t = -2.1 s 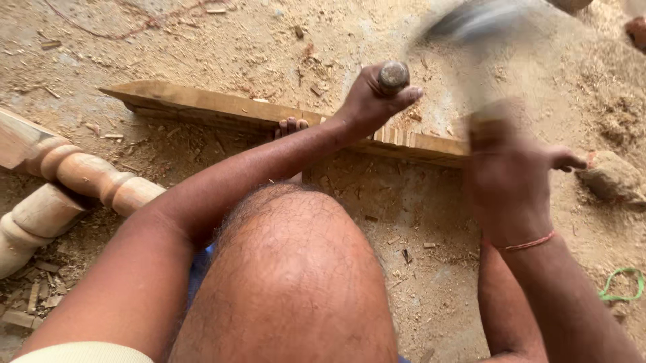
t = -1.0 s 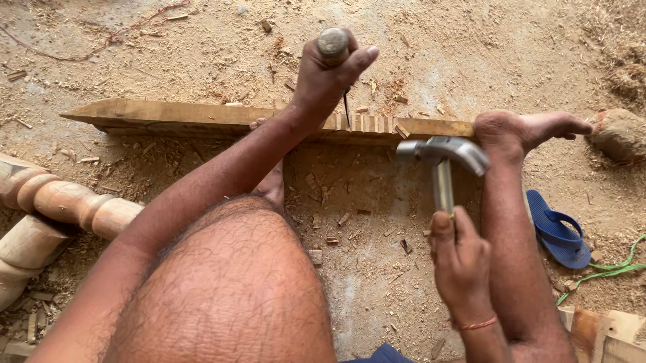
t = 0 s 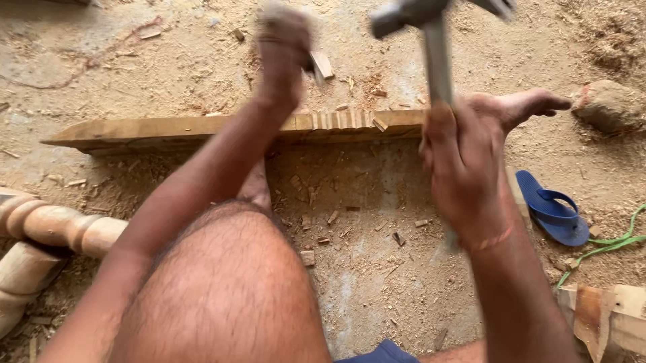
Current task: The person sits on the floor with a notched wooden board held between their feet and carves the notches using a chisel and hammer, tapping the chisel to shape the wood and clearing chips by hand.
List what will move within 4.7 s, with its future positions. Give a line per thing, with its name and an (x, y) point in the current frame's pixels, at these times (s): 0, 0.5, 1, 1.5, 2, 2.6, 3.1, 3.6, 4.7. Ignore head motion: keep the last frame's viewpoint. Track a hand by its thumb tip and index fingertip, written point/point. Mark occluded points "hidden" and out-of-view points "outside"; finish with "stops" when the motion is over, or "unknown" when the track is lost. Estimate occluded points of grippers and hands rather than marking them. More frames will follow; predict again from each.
wooden-handled chisel: (295, 48) (304, 59) (323, 59) (292, 55) (307, 63) (324, 53) (351, 48) (348, 56) (362, 74)
steel claw hammer: (439, 76) (427, 194) (462, 150) (442, 95) (423, 154) (443, 111) (409, 230) (400, 224) (394, 227)
left hand: (310, 12)/(305, 38) (332, 40)/(318, 56) (353, 51)/(343, 64) (313, 22)/(304, 38) (336, 44)/(324, 60) (358, 47)/(340, 57) (387, 41)/(381, 0) (391, 51)/(370, 59) (400, 80)/(386, 77)
right hand: (434, 104)/(425, 133) (423, 208)/(410, 226) (452, 186)/(428, 198) (437, 110)/(425, 127) (419, 174)/(411, 196) (437, 139)/(432, 159) (407, 241)/(393, 258) (398, 237)/(385, 253) (487, 139)/(539, 110)

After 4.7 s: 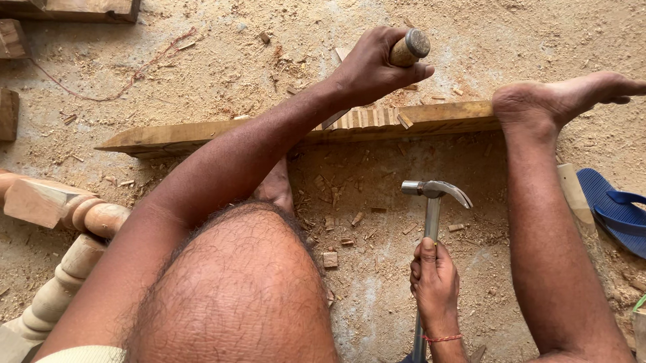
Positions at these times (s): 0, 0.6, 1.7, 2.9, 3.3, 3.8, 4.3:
wooden-handled chisel: (389, 67) (400, 72) (409, 73) (416, 90) (416, 86) (417, 74) (412, 64)
steel claw hammer: (431, 230) (534, 141) (528, 100) (536, 123) (500, 129) (545, 124) (587, 90)
left hand: (432, 70)/(416, 67) (439, 77)/(426, 73) (441, 78)/(434, 70) (441, 101)/(441, 91) (443, 101)/(442, 91) (451, 85)/(444, 75) (455, 67)/(444, 55)
right hand: (545, 132)/(617, 95) (508, 163)/(474, 172) (520, 113)/(496, 122) (516, 132)/(489, 151) (516, 127)/(490, 151) (559, 109)/(518, 131) (576, 89)/(526, 119)

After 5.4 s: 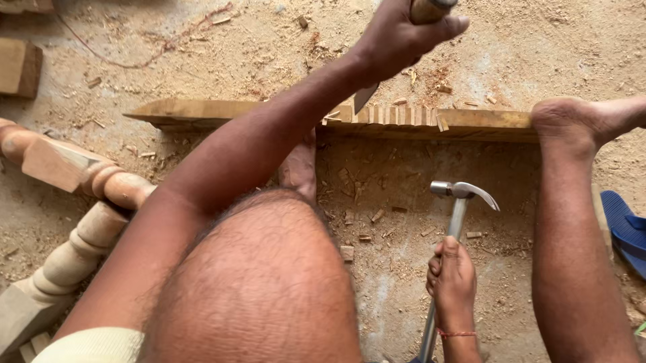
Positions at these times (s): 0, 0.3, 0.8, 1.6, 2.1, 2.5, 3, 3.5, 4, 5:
wooden-handled chisel: (406, 40) (418, 50) (419, 59) (426, 63) (436, 65) (435, 65) (439, 65) (438, 63) (418, 50) (432, 58)
steel claw hammer: (453, 230) (449, 226) (456, 211) (522, 99) (591, 116) (529, 101) (583, 96) (590, 94) (521, 73) (527, 115)
left hand: (461, 21)/(440, 34) (468, 47)/(441, 52) (463, 62)/(441, 62) (471, 64)/(461, 56) (476, 70)/(469, 60) (474, 70)/(468, 58) (477, 70)/(472, 58) (477, 66)/(470, 56) (460, 54)/(443, 49) (473, 53)/(461, 53)
right hand: (452, 238)/(435, 256) (446, 235)/(433, 252) (452, 222)/(438, 237) (545, 110)/(504, 132) (586, 116)/(538, 137) (553, 112)/(516, 131) (579, 103)/(541, 122) (581, 94)/(536, 117) (512, 94)/(504, 119) (513, 138)/(488, 160)

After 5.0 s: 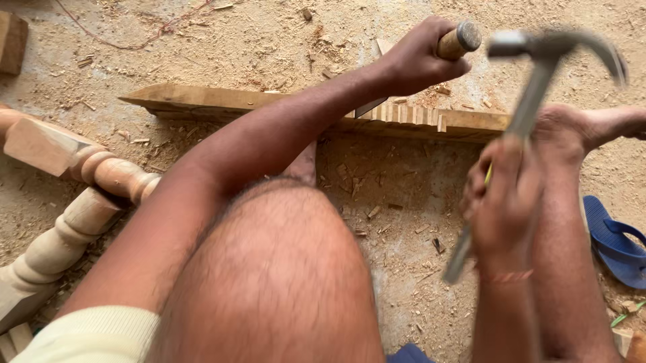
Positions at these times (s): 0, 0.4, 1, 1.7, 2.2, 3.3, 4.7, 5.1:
wooden-handled chisel: (430, 63) (411, 42) (408, 54) (395, 52) (414, 54) (420, 50) (414, 52) (422, 55)
steel claw hammer: (521, 125) (444, 211) (446, 205) (478, 76) (537, 75) (579, 108) (454, 199) (514, 104)
left hand: (469, 60)/(458, 60) (463, 25)/(441, 30) (452, 53)/(432, 56) (440, 48)/(421, 51) (456, 51)/(439, 49) (466, 50)/(446, 47) (458, 52)/(437, 52) (463, 57)/(451, 53)
right hand: (507, 146)/(481, 166) (438, 220)/(422, 233) (440, 216)/(427, 233) (470, 102)/(474, 129) (526, 95)/(514, 110) (547, 101)/(512, 142) outside (514, 128)/(492, 140)

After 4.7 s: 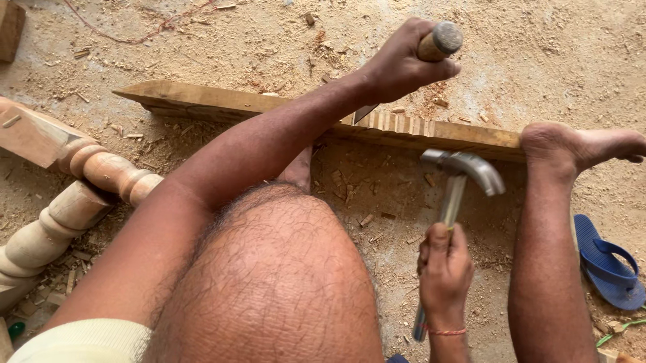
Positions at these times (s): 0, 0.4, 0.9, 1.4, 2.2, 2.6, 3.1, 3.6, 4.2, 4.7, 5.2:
wooden-handled chisel: (416, 65) (424, 68) (426, 72) (421, 71) (403, 66) (395, 78) (369, 48) (331, 66) (317, 80) stops
steel claw hammer: (449, 212) (512, 121) (513, 114) (510, 113) (481, 175) (481, 116) (448, 212) (421, 230) (414, 227) (408, 225) (405, 225)
left hand: (459, 67)/(438, 66) (464, 72)/(452, 68) (468, 76)/(457, 70) (461, 74)/(447, 71) (443, 69)/(418, 72) (435, 81)/(414, 83) outside/(377, 17) (340, 30)/(332, 29) (331, 57)/(318, 66) (331, 61)/(318, 68) (337, 60)/(323, 70)
right hand: outside (511, 145)/(489, 156) (514, 132)/(496, 143) (509, 132)/(486, 148) (472, 194)/(456, 207) (472, 138)/(465, 149) (439, 225)/(423, 238) (414, 241)/(402, 253) (407, 235)/(397, 248) (403, 235)/(396, 251) (400, 237)/(393, 252)

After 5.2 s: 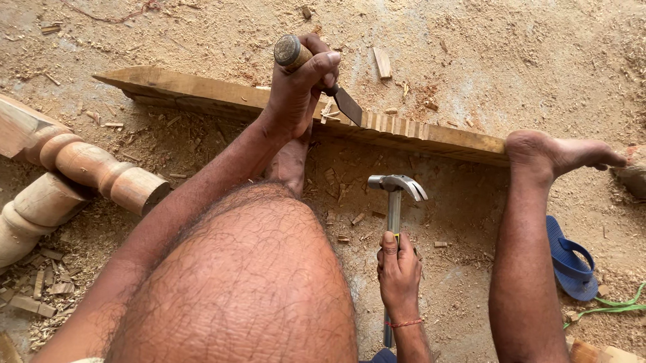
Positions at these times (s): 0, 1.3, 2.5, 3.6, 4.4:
wooden-handled chisel: (318, 80) (324, 74) (320, 78) (328, 76) (340, 75)
steel claw hammer: (394, 224) (360, 19) outside (320, 5) (362, 18)
left hand: (337, 60)/(323, 69) (343, 52)/(331, 60) (334, 52)/(324, 59) (340, 53)/(328, 61) (359, 52)/(351, 62)
right hand: (389, 235)/(381, 250) (353, 35)/(392, 50) (298, 7)/(331, 29) (316, 13)/(350, 32) (363, 38)/(399, 60)

